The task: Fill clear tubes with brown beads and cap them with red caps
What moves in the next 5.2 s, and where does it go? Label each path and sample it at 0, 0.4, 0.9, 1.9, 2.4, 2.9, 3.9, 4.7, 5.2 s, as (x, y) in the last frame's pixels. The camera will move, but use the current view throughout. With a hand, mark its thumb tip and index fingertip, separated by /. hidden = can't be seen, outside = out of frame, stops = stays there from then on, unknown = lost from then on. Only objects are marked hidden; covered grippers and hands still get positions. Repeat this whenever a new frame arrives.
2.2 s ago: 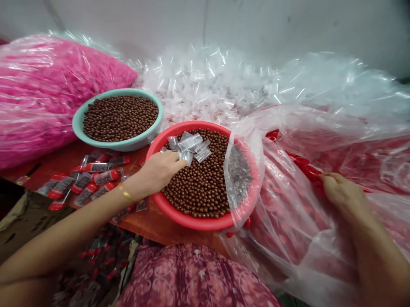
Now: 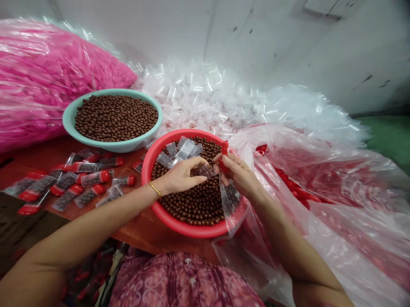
red cap: (225, 148) (209, 151) (204, 157) (207, 161) hidden hidden hidden hidden hidden
clear plastic tube: hidden hidden hidden hidden (177, 163) (177, 163) (193, 168) (209, 164) (205, 161)
left hand: (207, 179)/(211, 170) (209, 179)/(210, 173) (214, 181)/(213, 172) (209, 169)/(210, 154) unknown
right hand: (220, 157)/(215, 164) (214, 161)/(209, 166) (210, 172)/(199, 155) (194, 179)/(205, 168) (289, 171)/(284, 176) (294, 188)/(295, 197) (302, 191)/(298, 193) (323, 191)/(315, 193) (299, 204)/(297, 203)

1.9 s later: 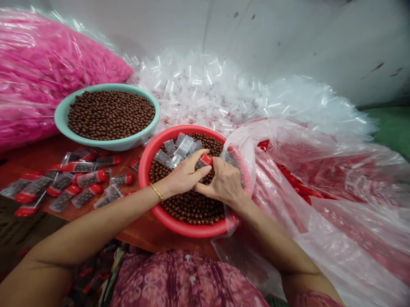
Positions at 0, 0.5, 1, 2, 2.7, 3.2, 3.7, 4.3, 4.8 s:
clear plastic tube: hidden (176, 161) (176, 161) (192, 166) (208, 162) (204, 159) (205, 157) (209, 167) (207, 163)
right hand: (193, 178)/(205, 167) (292, 168)/(287, 172) (296, 185)/(296, 193) (305, 187)/(300, 189) (327, 188)/(318, 189) (301, 202)/(299, 200) unknown

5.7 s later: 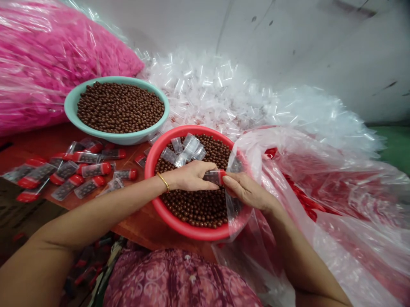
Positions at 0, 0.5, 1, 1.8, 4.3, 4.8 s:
clear plastic tube: (212, 177) (215, 167) (212, 166) (210, 171) hidden hidden
red cap: (222, 177) (222, 165) (219, 163) (216, 169) hidden hidden
clear plastic tube: hidden hidden hidden hidden (198, 157) (189, 170)
left hand: (218, 187)/(213, 181) (220, 179)/(216, 176) (221, 176)/(218, 174) (211, 182)/(204, 182) (200, 154)/(202, 157) (191, 171)/(183, 171)
right hand: (222, 175)/(229, 190) (229, 155)/(223, 172) (221, 158)/(220, 168) (217, 168)/(213, 180) unknown

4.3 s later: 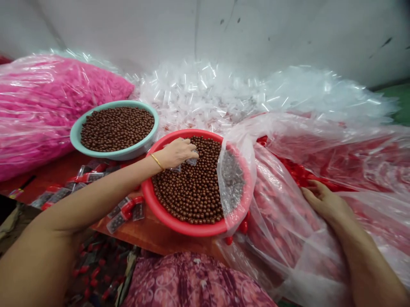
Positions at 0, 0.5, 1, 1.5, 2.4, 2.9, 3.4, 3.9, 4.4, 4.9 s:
clear plastic tube: (191, 159) (185, 173) (195, 171) (195, 171) (186, 174) (199, 166) (191, 158) (197, 163) stops
red cap: hidden hidden hidden hidden (214, 147) (213, 148) (216, 146) (206, 147) (203, 157) (204, 158)
handful of red caps: hidden hidden (302, 164) (258, 149) (217, 175) (228, 168) stops
left hand: (192, 156)/(195, 159) (186, 174)/(180, 175) (194, 176)/(192, 173) (192, 175)/(190, 173) (185, 178)/(183, 177) (200, 172)/(200, 170) (198, 167)/(199, 158) (199, 172)/(206, 163) (200, 172)/(203, 165) (201, 174)/(200, 167)

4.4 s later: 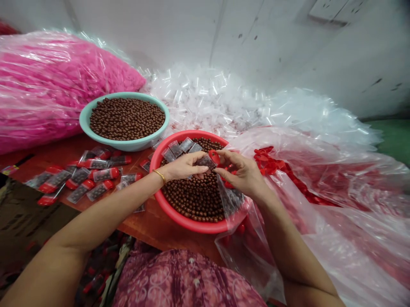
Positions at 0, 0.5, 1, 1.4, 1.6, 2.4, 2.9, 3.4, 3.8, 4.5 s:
clear plastic tube: (205, 163) (204, 164) (203, 163) (201, 162) (205, 165) (212, 201) (126, 199) hidden hidden hidden
red cap: (215, 157) (212, 159) (211, 160) (210, 160) (212, 163) (221, 200) (135, 195) hidden hidden hidden
clear plastic tube: hidden hidden hidden hidden hidden (192, 166) (192, 166) (192, 166) (193, 167) (201, 154)
left hand: (211, 170)/(212, 165) (210, 173)/(208, 166) (214, 173)/(207, 168) (212, 173)/(207, 169) (209, 176)/(208, 172) (210, 206)/(211, 196) (128, 202)/(123, 203) (165, 179)/(165, 182) (192, 168)/(197, 170) (205, 146)/(210, 142)
right hand: (216, 168)/(212, 153) (217, 167)/(211, 152) (214, 172)/(210, 151) (215, 171)/(205, 152) (216, 177)/(207, 155) (218, 163)/(202, 153) (227, 172)/(222, 169) (229, 176)/(227, 176) (233, 169)/(228, 165) (204, 166)/(209, 172)

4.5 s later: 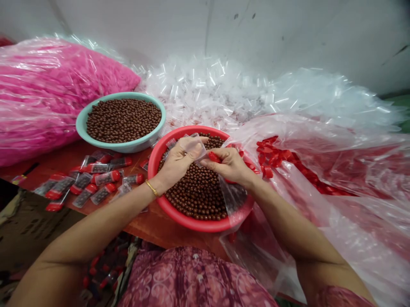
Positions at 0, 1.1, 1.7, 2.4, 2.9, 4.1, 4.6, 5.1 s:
clear plastic tube: (197, 152) (209, 161) (209, 165) (205, 161) (204, 158) (202, 168) (208, 182) (168, 182)
red cap: (214, 157) (238, 150) (223, 160) (226, 148) (222, 150) (209, 164) (216, 181) (176, 178)
left hand: (200, 143)/(207, 138) (213, 167)/(214, 162) (217, 173)/(213, 169) (214, 169)/(211, 163) (212, 164)/(209, 161) (207, 176)/(204, 173) (209, 192)/(208, 187) (171, 188)/(169, 187)
right hand: (200, 165)/(207, 170) (235, 151)/(234, 150) (224, 159)/(224, 165) (211, 150)/(217, 150) (218, 163)/(211, 157) (213, 174)/(202, 161) (219, 142)/(195, 140) (238, 147)/(222, 149)

